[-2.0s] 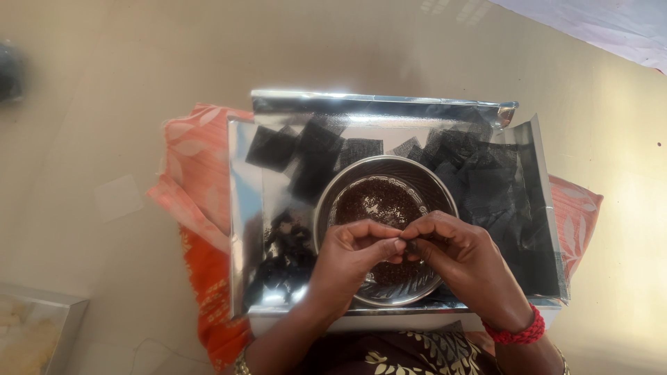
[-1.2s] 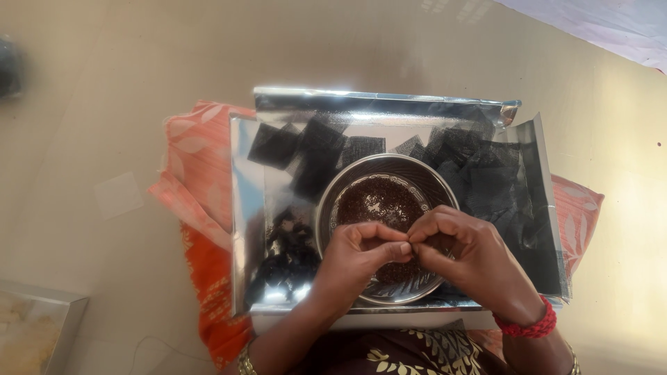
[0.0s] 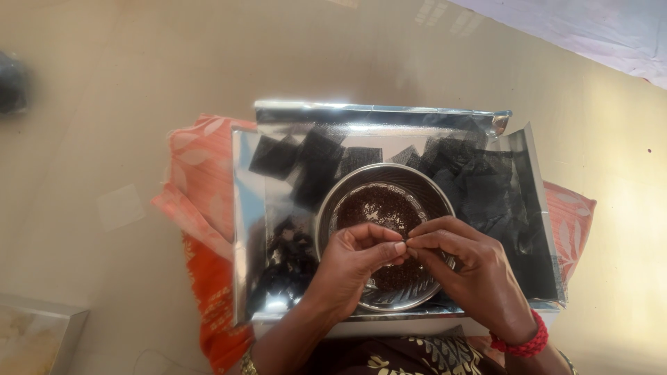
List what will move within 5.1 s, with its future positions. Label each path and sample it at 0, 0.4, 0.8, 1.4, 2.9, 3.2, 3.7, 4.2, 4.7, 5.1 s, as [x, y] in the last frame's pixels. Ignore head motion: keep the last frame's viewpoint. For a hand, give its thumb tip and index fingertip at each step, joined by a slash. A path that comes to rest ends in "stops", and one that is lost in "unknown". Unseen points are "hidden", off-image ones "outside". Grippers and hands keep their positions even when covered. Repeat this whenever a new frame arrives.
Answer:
black mesh fabric square: [407, 246] [413, 247] [412, 249] [414, 251] [413, 247] [419, 248] [408, 245] [407, 249] [396, 256] hidden
left hand: [398, 247]/[398, 240] [408, 256]/[410, 241] [406, 252]/[408, 243] [408, 256]/[412, 249] [404, 244]/[411, 240] [410, 255]/[413, 243] [400, 242]/[409, 240] [403, 255]/[403, 249] [388, 268]/[389, 262] [298, 233]/[291, 225]
right hand: [416, 254]/[409, 242] [420, 248]/[418, 242] [421, 253]/[415, 240] [427, 256]/[420, 249] [423, 254]/[418, 243] [428, 248]/[419, 240] [422, 253]/[416, 241] [414, 253]/[406, 247] [414, 253]/[407, 244] [446, 174]/[451, 155]

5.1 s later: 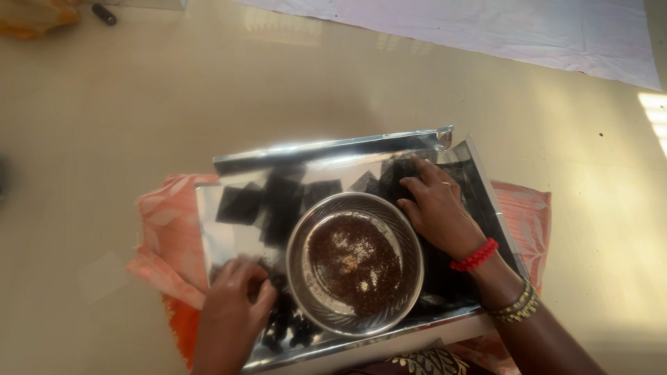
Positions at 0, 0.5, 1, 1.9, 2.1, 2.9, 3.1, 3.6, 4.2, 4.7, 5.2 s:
black mesh fabric square: hidden [404, 205] [362, 252] [368, 279] [374, 286] [371, 277] [370, 280] [368, 278] [371, 279] [376, 278] [382, 286]
left hand: [271, 284]/[263, 277] [332, 263]/[329, 244] [345, 255]/[350, 248] [353, 269]/[363, 261] [368, 274]/[379, 267] [358, 273]/[367, 265] [354, 271]/[364, 261] [357, 278]/[368, 266] [367, 283]/[366, 275] [365, 283]/[368, 263] [366, 290]/[370, 282]
right hand: [403, 200]/[404, 182] [420, 207]/[411, 205] [384, 258]/[377, 246] [399, 289]/[387, 279] [388, 280]/[380, 273] [402, 269]/[393, 260] [392, 289]/[382, 264] [380, 289]/[372, 275] [377, 288]/[366, 268] [390, 280]/[381, 271] [387, 286]/[377, 278]

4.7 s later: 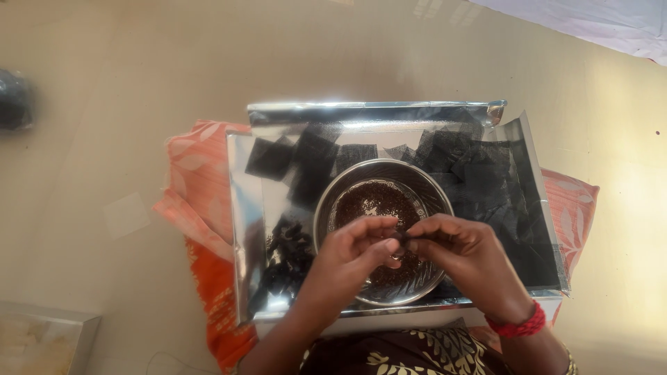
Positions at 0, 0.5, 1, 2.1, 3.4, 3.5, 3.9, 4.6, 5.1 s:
black mesh fabric square: [402, 243] [409, 251] [404, 248] [402, 255] [405, 255] [400, 259] [407, 257] [400, 258] [414, 256]
left hand: [392, 244]/[396, 226] [392, 252]/[396, 245] [396, 251]/[394, 249] [394, 251]/[393, 240] [397, 257]/[397, 251] [396, 259]/[393, 253] [401, 263]/[402, 260] [397, 262]/[393, 255] [412, 267]/[405, 259]
right hand: [416, 247]/[408, 237] [412, 251]/[403, 243] [412, 248]/[398, 244] [409, 262]/[403, 251] [413, 260]/[403, 250] [403, 274]/[396, 247] [417, 262]/[410, 255] [416, 272]/[397, 242] [422, 251]/[416, 241]

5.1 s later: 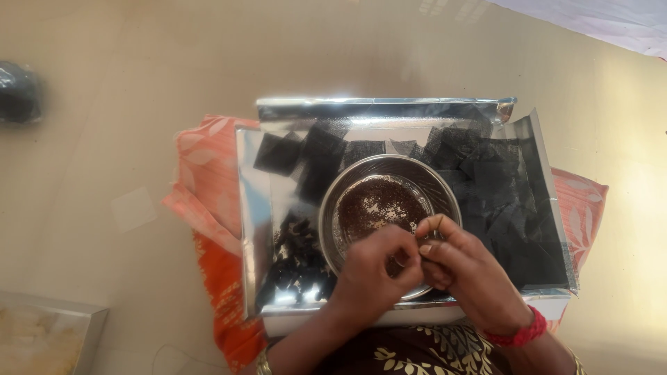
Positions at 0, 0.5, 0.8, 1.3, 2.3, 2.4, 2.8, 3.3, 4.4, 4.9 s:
black mesh fabric square: [421, 252] [398, 252] [416, 249] [344, 221] hidden hidden hidden hidden hidden hidden
black mesh fabric square: hidden hidden hidden hidden [405, 215] [399, 214] [394, 206] [356, 201] [319, 151] [319, 151]
left hand: [418, 263]/[412, 256] [406, 255]/[396, 243] [412, 263]/[406, 257] [345, 230]/[343, 223] [408, 217]/[406, 203] [398, 213]/[401, 209] [373, 209]/[377, 209] [349, 202]/[359, 197] [397, 228]/[408, 219] [440, 236]/[437, 220]
right hand: [429, 247]/[423, 237] [432, 270]/[399, 238] [421, 247]/[420, 228] [485, 201]/[483, 188] [437, 224]/[430, 210] [430, 227]/[424, 212] [443, 222]/[437, 213] [486, 205]/[483, 194] [449, 248]/[454, 228] [481, 233]/[480, 221]

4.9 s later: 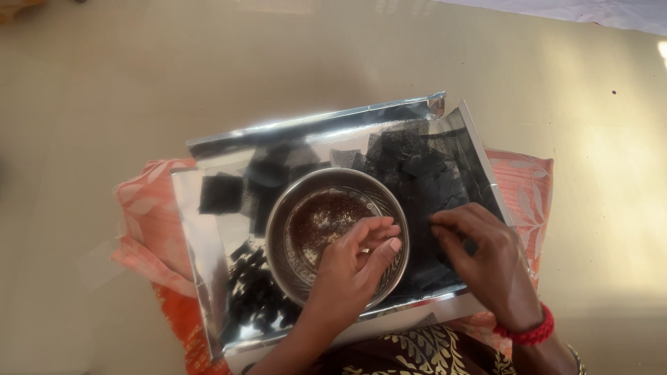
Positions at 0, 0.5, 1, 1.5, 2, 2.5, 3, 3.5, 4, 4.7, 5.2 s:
black mesh fabric square: [429, 222] [381, 237] [380, 243] [349, 243] [346, 245] [360, 257] [359, 259] [358, 254] [355, 261] [360, 263] [363, 258]
left hand: [394, 244]/[393, 227] [375, 241]/[381, 230] [374, 243]/[378, 242] [342, 238]/[350, 228] [337, 239]/[348, 229] [353, 250]/[366, 237] [357, 254]/[371, 243] [348, 251]/[362, 239] [349, 251]/[364, 242] [357, 261]/[364, 254] [353, 258]/[358, 252]
right hand: [440, 231]/[437, 219] [395, 251]/[398, 221] [396, 243]/[389, 233] [378, 268]/[377, 252] [378, 284]/[367, 279] [383, 261]/[373, 255] [374, 253]/[366, 246] [390, 241]/[379, 230] [380, 271]/[359, 250] [375, 272]/[363, 260] [375, 260]/[367, 250]

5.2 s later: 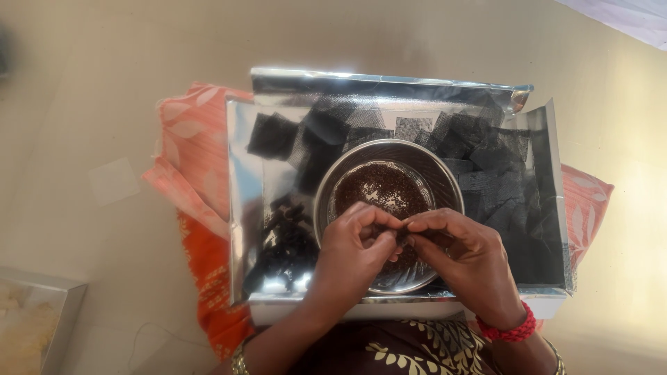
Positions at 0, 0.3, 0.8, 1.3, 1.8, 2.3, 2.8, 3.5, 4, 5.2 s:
black mesh fabric square: [402, 236] [400, 234] [413, 235] [411, 241] [412, 241] [416, 240] [415, 239] [426, 238] [407, 238] [416, 243]
left hand: [393, 234]/[398, 230] [395, 237]/[395, 230] [402, 243]/[405, 231] [404, 241]/[408, 228] [401, 238]/[404, 233] [405, 243]/[409, 233] [409, 242]/[410, 234] [423, 255]/[426, 243] [401, 240]/[405, 235] [409, 250]/[407, 242]
right hand: [415, 241]/[409, 229] [408, 240]/[404, 217] [426, 234]/[417, 225] [417, 236]/[409, 232] [410, 266]/[399, 221] [425, 249]/[421, 237] [425, 239]/[413, 229] [436, 232]/[428, 229] [421, 259]/[407, 228] [421, 246]/[411, 215]

